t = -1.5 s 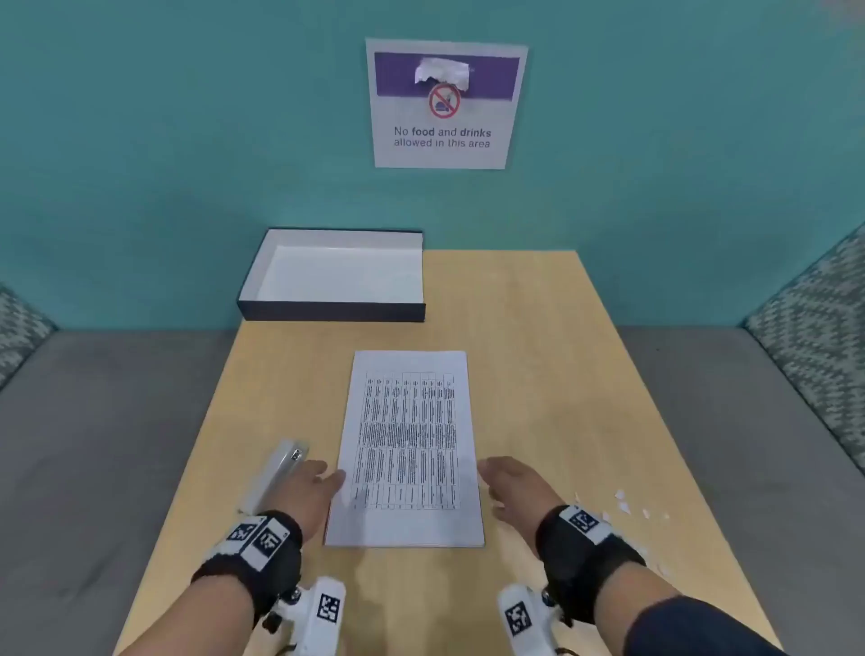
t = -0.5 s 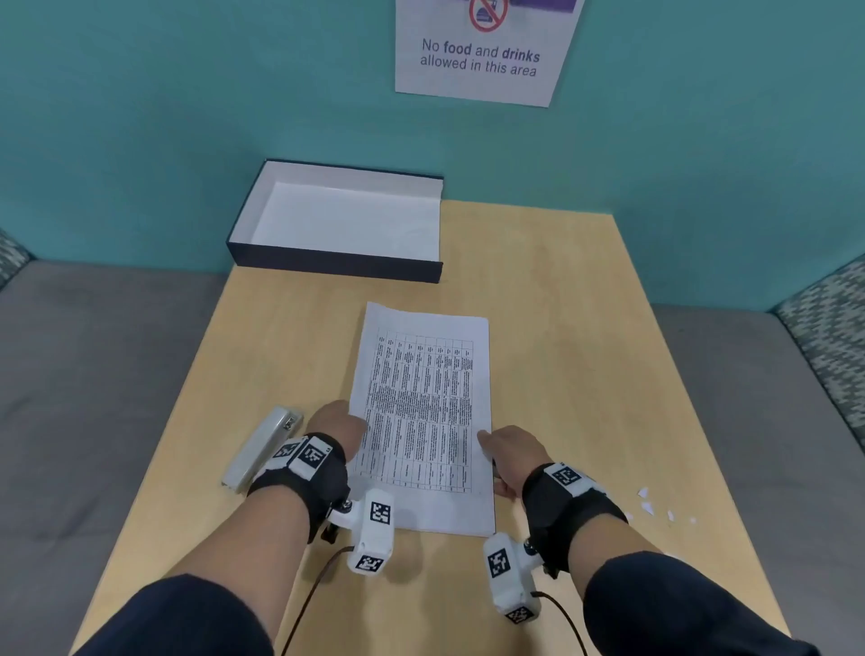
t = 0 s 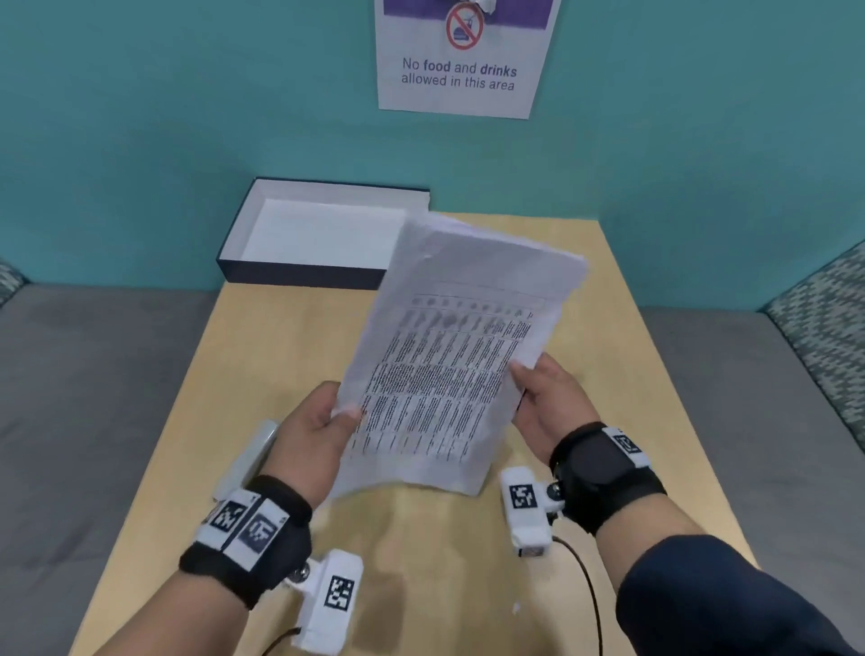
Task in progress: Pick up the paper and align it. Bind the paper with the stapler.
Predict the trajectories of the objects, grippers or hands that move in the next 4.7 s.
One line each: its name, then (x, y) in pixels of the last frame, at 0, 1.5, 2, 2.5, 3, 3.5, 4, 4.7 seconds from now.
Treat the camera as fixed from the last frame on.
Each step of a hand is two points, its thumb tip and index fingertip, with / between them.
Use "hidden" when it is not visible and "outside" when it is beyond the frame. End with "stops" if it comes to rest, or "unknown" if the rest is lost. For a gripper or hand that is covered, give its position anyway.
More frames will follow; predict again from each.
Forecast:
stack of printed paper: (450, 360) (440, 342) (398, 296) (405, 300) (458, 350) (459, 372) (453, 372) (446, 367)
light grey stapler: (246, 459) (246, 459) (321, 488) (402, 519) (622, 102) (496, 169) (488, 175) (494, 166)
left hand: (356, 409)/(371, 401) (347, 319)/(363, 303) (284, 272)/(300, 253) (299, 273)/(315, 248) (374, 307)/(392, 304) (384, 325)/(390, 343) (390, 329)/(396, 349) (397, 330)/(407, 343)

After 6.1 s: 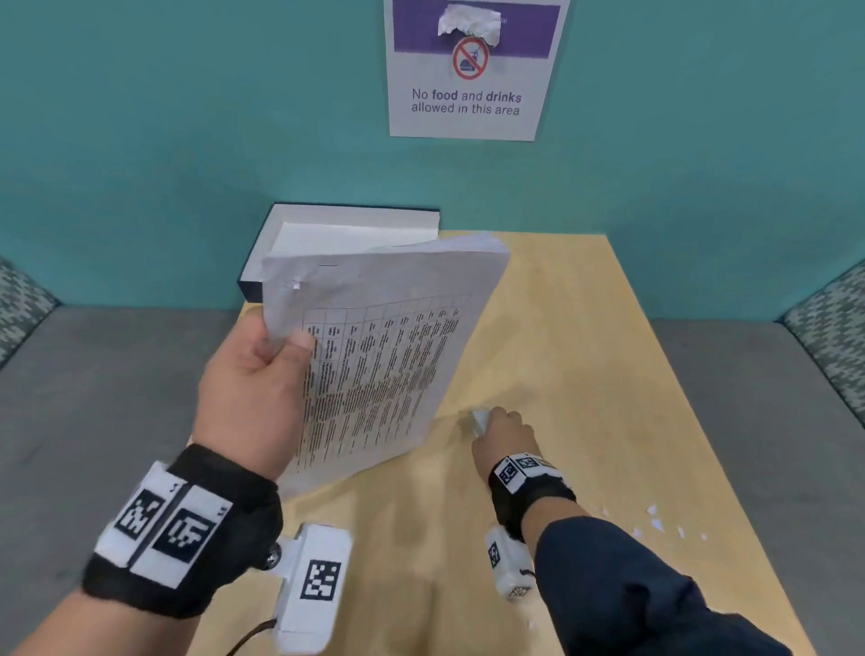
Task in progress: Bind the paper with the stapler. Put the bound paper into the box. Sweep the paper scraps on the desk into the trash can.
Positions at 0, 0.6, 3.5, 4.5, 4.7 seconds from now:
stack of printed paper: (377, 360) (393, 275) (392, 253) stops
light grey stapler: (481, 423) (488, 442) stops
left hand: (308, 332)/(322, 306) (281, 270)/(279, 234) unknown
right hand: (492, 440)/(492, 427) (467, 429)/(479, 402) unknown

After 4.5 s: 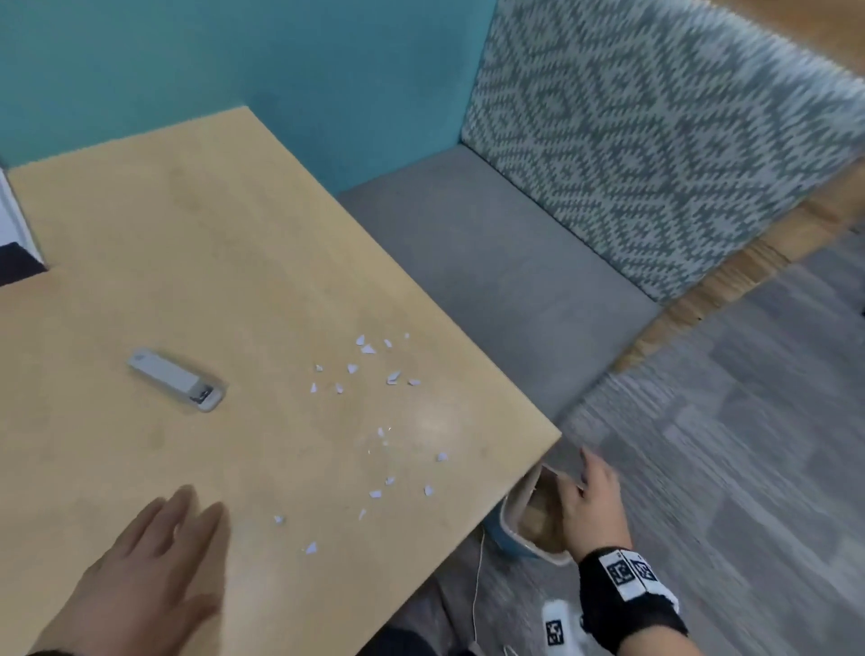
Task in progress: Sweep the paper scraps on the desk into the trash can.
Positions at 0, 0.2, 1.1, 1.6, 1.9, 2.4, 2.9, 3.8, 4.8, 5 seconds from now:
small blue trash can: (532, 515) (532, 515) hidden hidden hidden (585, 520) (565, 530) (571, 520) (565, 523) (563, 526)
white paper scraps: (370, 413) (370, 413) (370, 413) (370, 413) (370, 413) (370, 413) (374, 398) (394, 430) (410, 473) (421, 447)

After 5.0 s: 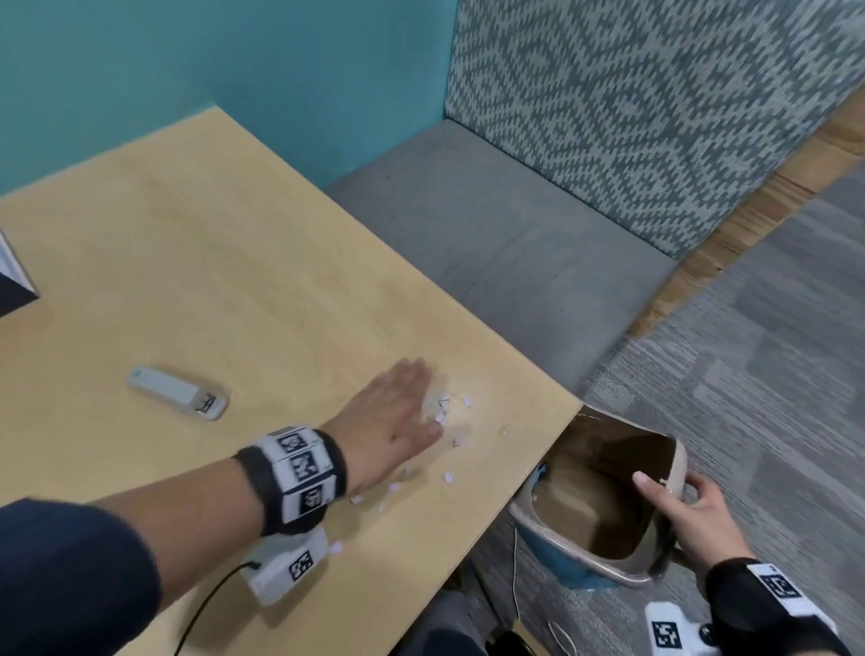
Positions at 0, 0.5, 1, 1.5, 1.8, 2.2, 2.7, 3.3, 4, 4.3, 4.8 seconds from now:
white paper scraps: (439, 433) (423, 429) (445, 417) (445, 429) (445, 437) (461, 427) (478, 417) hidden hidden hidden hidden
left hand: (443, 427)/(428, 369) (393, 509)/(355, 446) (417, 400)/(374, 365) (492, 441)/(481, 396) (443, 512)/(396, 435) (511, 428)/(457, 388) (478, 411)/(444, 372) (573, 429)/(534, 381) (687, 478)/(652, 427) (637, 430)/(601, 390) (616, 418)/(587, 388)
right hand: (633, 479)/(668, 472) (629, 479)/(658, 475) (630, 474)/(659, 471) (631, 474)/(663, 464) (635, 475)/(663, 465) (638, 484)/(665, 476) (634, 469)/(666, 471) (599, 459)/(643, 462) (612, 473)/(639, 460) (601, 460)/(637, 460) (601, 459)/(632, 458)

